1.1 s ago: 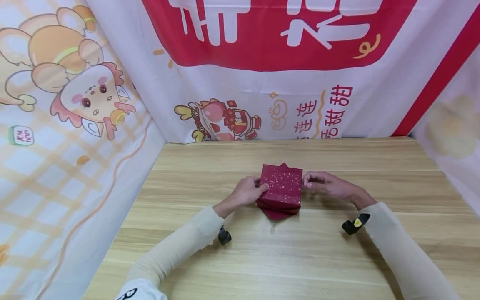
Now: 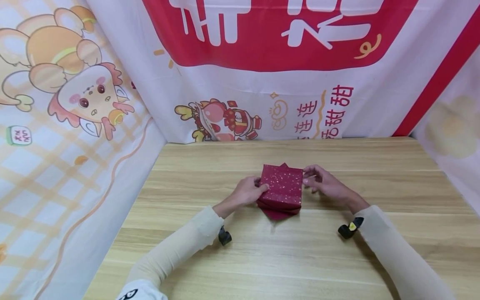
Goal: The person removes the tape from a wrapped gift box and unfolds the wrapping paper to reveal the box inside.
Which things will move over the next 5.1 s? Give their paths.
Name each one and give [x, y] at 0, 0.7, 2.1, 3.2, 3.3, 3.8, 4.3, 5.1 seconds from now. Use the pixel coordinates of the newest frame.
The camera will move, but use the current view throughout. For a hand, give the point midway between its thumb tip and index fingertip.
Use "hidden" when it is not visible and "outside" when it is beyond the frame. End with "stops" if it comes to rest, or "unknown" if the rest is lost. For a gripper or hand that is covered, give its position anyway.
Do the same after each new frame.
left hand: [262, 182] [262, 180] [253, 173] [249, 177] [248, 183] [251, 190] [247, 192] [242, 200]
right hand: [299, 176] [297, 173] [296, 192] [291, 194] [292, 194] [294, 192] [295, 195] [305, 198]

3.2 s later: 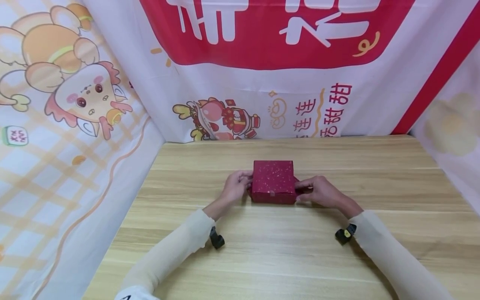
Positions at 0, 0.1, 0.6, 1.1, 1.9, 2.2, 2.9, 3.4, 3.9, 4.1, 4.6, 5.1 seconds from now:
left hand: [248, 176] [247, 182] [249, 189] [245, 192] [240, 199] [242, 200] [251, 201] [249, 197] [245, 176] [245, 169] [243, 155] [250, 165]
right hand: [290, 193] [291, 193] [293, 191] [293, 194] [304, 197] [300, 198] [292, 200] [297, 192] [290, 180] [289, 174] [279, 177] [284, 164]

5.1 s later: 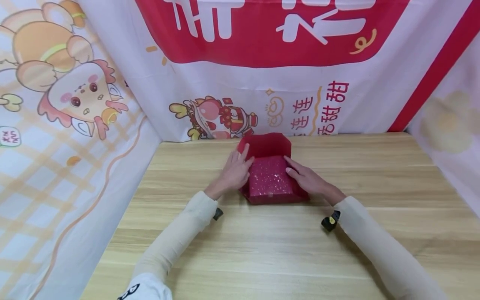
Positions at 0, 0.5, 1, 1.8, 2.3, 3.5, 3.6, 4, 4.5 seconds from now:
dark red speckled wrapping paper: [269, 171] [269, 167] [270, 166] [272, 184] [274, 212] [276, 212] [276, 212] [278, 214] [278, 216]
left hand: [248, 163] [244, 161] [244, 173] [242, 189] [250, 196] [247, 186] [247, 185] [244, 190] [240, 198]
right hand: [282, 162] [284, 164] [290, 166] [293, 178] [289, 192] [290, 185] [291, 185] [294, 191] [298, 194]

